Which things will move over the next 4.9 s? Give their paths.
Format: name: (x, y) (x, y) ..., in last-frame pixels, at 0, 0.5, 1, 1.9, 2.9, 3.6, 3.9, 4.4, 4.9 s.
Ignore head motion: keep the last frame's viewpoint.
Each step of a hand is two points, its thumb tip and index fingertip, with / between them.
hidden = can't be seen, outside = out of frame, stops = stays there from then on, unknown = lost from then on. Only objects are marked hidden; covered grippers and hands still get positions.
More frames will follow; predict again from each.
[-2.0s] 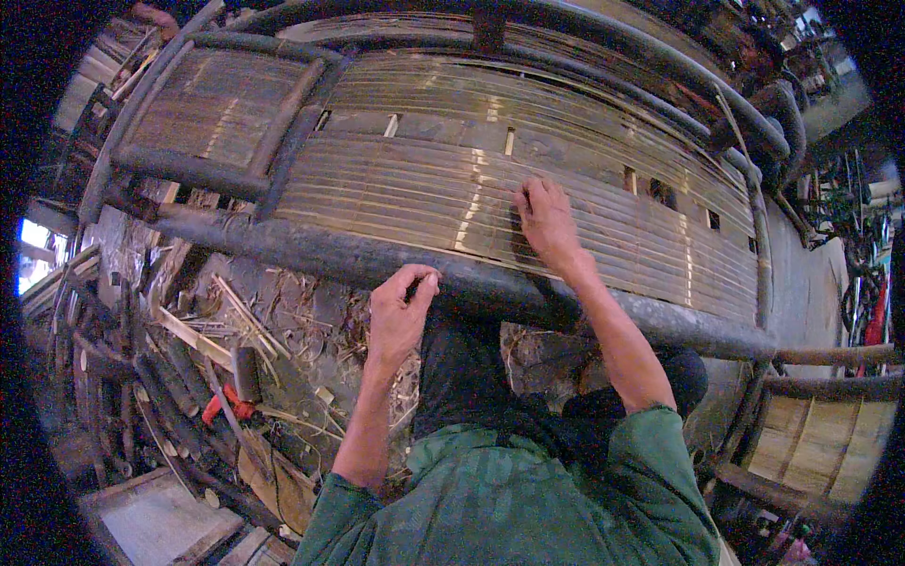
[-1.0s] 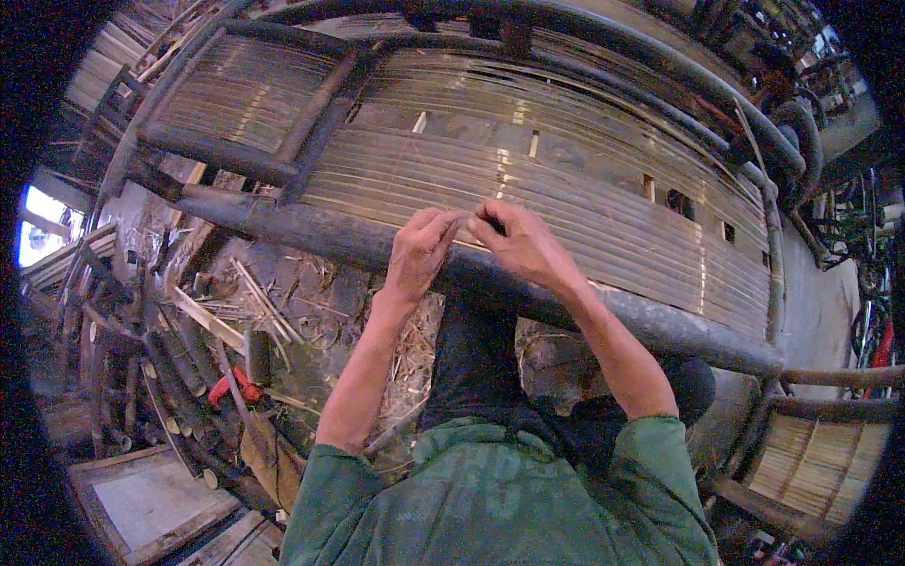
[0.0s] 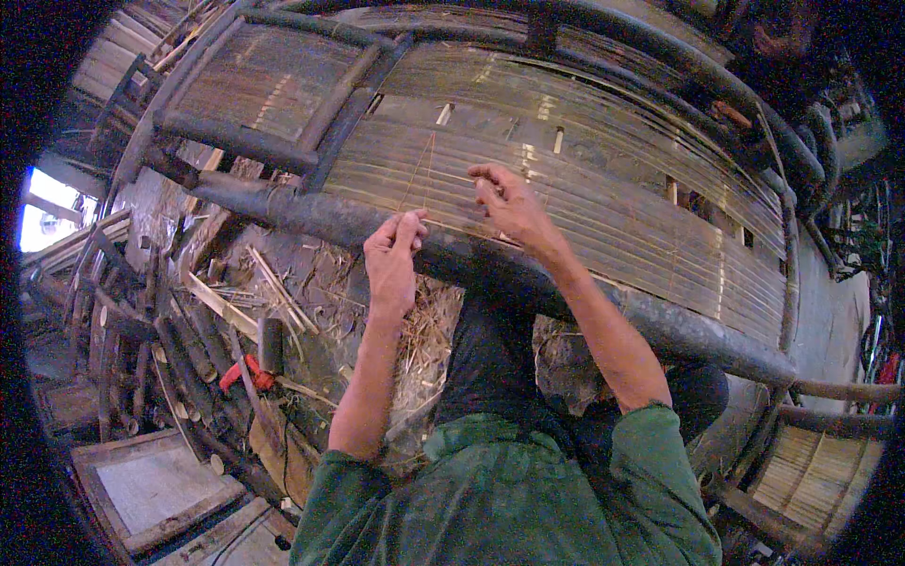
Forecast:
thin orange binding string: (426, 191) (428, 210) (431, 212) (416, 218) (415, 215) hidden hidden hidden (432, 212)
left hand: (414, 215)/(425, 215) (422, 215)/(429, 213) (429, 241)/(435, 223) (395, 219)/(409, 214) (413, 232)/(412, 220) (412, 218)/(414, 205) (415, 215)/(415, 211) (409, 209)/(409, 209) (421, 220)/(420, 211)
right hand: (479, 184)/(475, 174) (439, 201)/(431, 191) (435, 203)/(425, 186) (432, 224)/(431, 217) (413, 207)/(414, 209) (431, 221)/(417, 208) (433, 226)/(432, 212) (421, 216)/(432, 209) (440, 219)/(437, 213)

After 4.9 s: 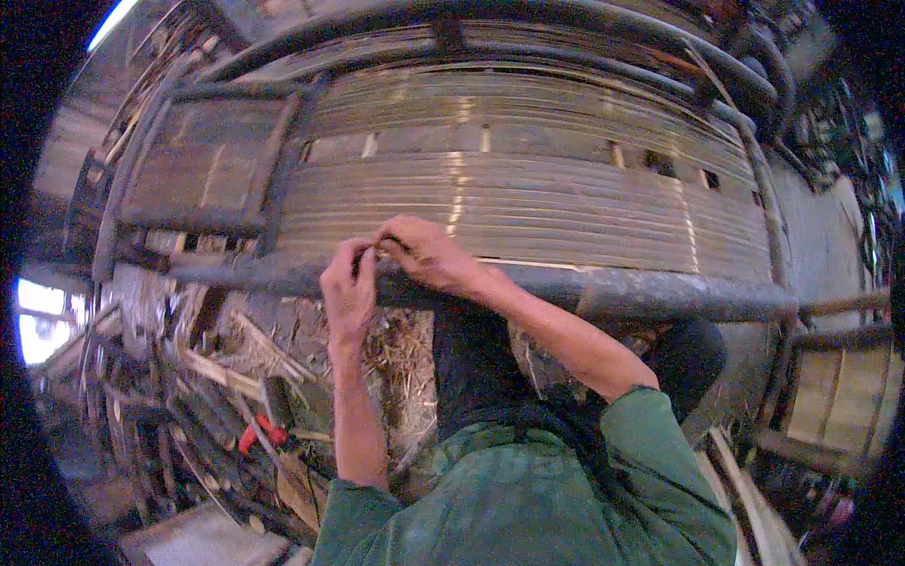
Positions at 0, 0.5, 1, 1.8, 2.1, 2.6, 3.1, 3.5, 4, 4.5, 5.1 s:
thin orange binding string: (376, 241) hidden hidden hidden hidden hidden (444, 213) (497, 229) (460, 230) (404, 214) (457, 108)
right hand: (385, 245)/(381, 240) (376, 252)/(371, 241) (368, 266)/(369, 262) (388, 259)/(386, 250) (393, 262)/(390, 252) (348, 299)/(346, 285) (474, 167)/(459, 167) (430, 130)/(436, 130) (376, 163)/(394, 171) (372, 157)/(375, 149) (550, 48)/(565, 52)

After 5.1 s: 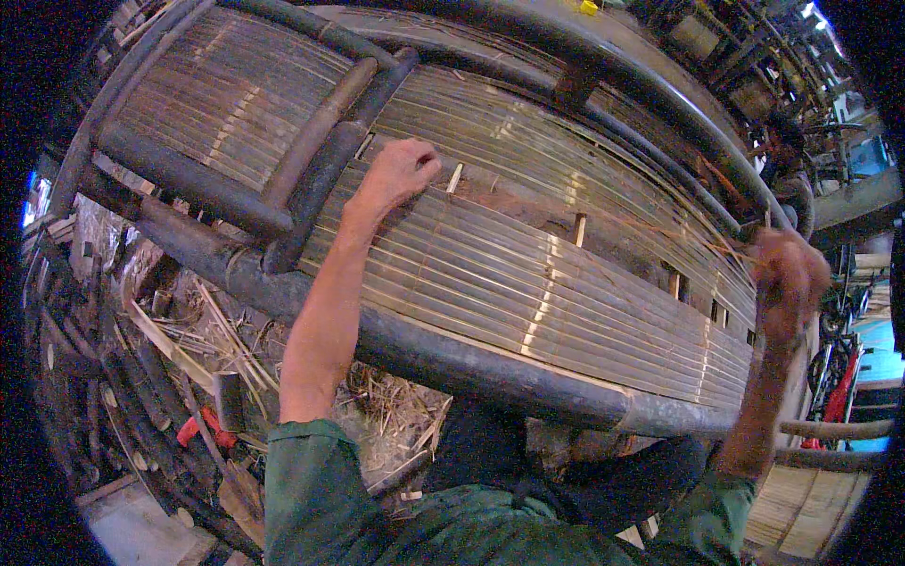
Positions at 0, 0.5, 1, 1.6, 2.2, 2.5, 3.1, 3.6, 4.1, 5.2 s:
thin orange binding string: (622, 215) (564, 161) (444, 194) (478, 198) hidden hidden hidden hidden hidden hidden
long thin bamboo slat: (585, 211) (585, 211) (585, 211) (585, 211) (585, 211) (585, 211) (576, 227) (578, 221) (570, 237) (570, 241)
left hand: (443, 165)/(432, 163) (451, 133)/(440, 140) (446, 130)/(433, 137) (453, 189)/(440, 191) (461, 162)/(454, 153) (522, 194)/(523, 176) (534, 207)/(519, 195) (551, 216)/(526, 197) (526, 213)/(514, 206) (516, 208)/(502, 204)
right hand: (760, 255)/(759, 257) (736, 208)/(733, 204) (447, 166)/(452, 165) (503, 170)/(496, 190) (687, 510)/(689, 521) (701, 314)/(699, 308) (635, 255)/(637, 254) (653, 246)/(652, 258) (625, 257)/(625, 258) (612, 255)/(614, 263)

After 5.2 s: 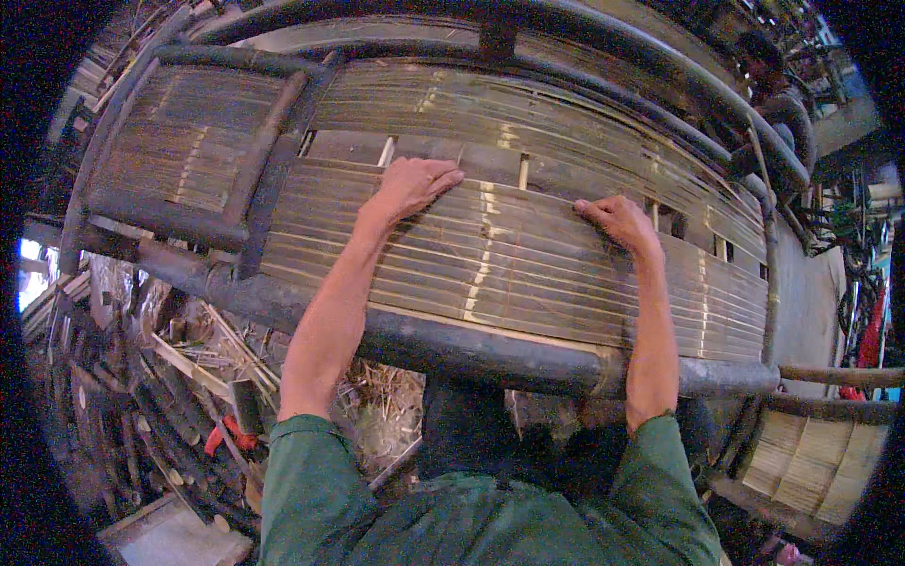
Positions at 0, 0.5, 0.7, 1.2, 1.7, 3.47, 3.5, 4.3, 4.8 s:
thin orange binding string: hidden hidden hidden (488, 172) (434, 204) (444, 206) (445, 207) (456, 212) (459, 215)
left hand: (457, 173)/(448, 172) (469, 175)/(460, 176) (455, 166)/(445, 166) (382, 162)/(379, 161) (387, 178)/(380, 164) (376, 137)/(385, 146) (379, 138)/(387, 146) (379, 144)/(381, 152) (374, 144)/(382, 153)
right hand: (577, 203)/(587, 212) (587, 208)/(599, 219) (582, 207)/(595, 220) (576, 181)/(584, 184) (475, 170)/(469, 165) (401, 157)/(405, 166) (401, 157)/(404, 165) (401, 167)/(401, 167) (404, 164)/(411, 163)

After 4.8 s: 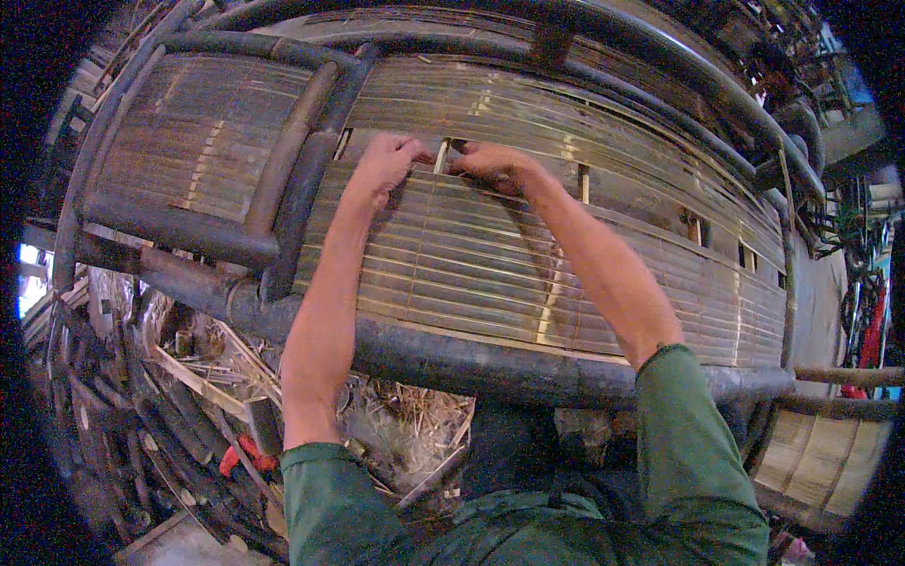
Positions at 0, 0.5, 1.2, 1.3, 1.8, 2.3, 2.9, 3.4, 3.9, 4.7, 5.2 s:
thin orange binding string: (509, 226) (472, 186) (527, 160) (577, 163) (655, 168) (424, 143) (440, 174) (461, 163) (684, 317) (313, 246) hidden
thin orange binding string: hidden hidden hidden hidden hidden hidden hidden hidden hidden (658, 252) (594, 226)
left hand: (421, 147)/(428, 158) (417, 122)/(436, 127) (422, 148)/(416, 147) (412, 150)/(406, 147) (475, 169)/(471, 165) (418, 101)/(408, 109) (438, 166)/(437, 160) (454, 167)/(453, 152) (402, 132)/(408, 140) (297, 376)/(294, 375) (561, 192)/(546, 183)
right hand: (448, 171)/(452, 169) (435, 156)/(434, 155) (617, 166)/(619, 197) (711, 192)/(713, 207) (873, 184)/(861, 186) (413, 161)/(412, 146) (452, 130)/(457, 150) (491, 124)/(482, 142) (820, 419)/(812, 426) (659, 258)/(659, 248) (594, 233)/(601, 225)

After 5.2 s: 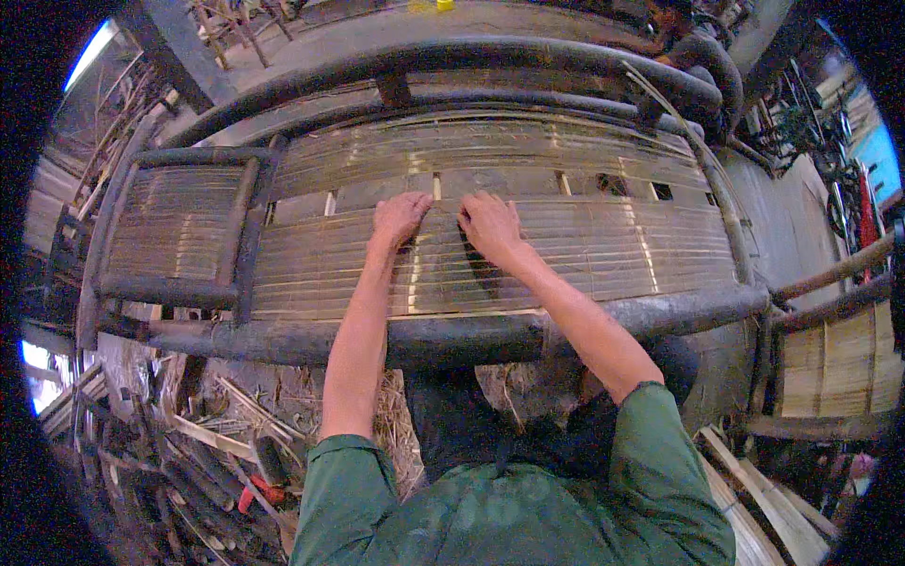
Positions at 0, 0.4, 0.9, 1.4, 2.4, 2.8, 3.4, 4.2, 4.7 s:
thin orange binding string: (461, 215) (462, 219) (485, 171) (453, 233) (458, 190) (522, 169) (500, 135) (442, 195) (461, 183)
left hand: (429, 199)/(424, 197) (433, 195)/(426, 195) (435, 190)/(426, 199) (430, 193)/(425, 201) (421, 177)/(426, 185) (431, 183)/(425, 188) (430, 162)/(428, 167) (440, 198)/(435, 200) (445, 201)/(441, 204)
right hand: (462, 221)/(468, 212) (470, 226)/(475, 227) (522, 153)/(525, 145) (421, 184)/(437, 211) (478, 184)/(487, 179) (586, 179)/(594, 190) (596, 93)/(597, 87) (438, 156)/(446, 170) (489, 138)/(490, 153)

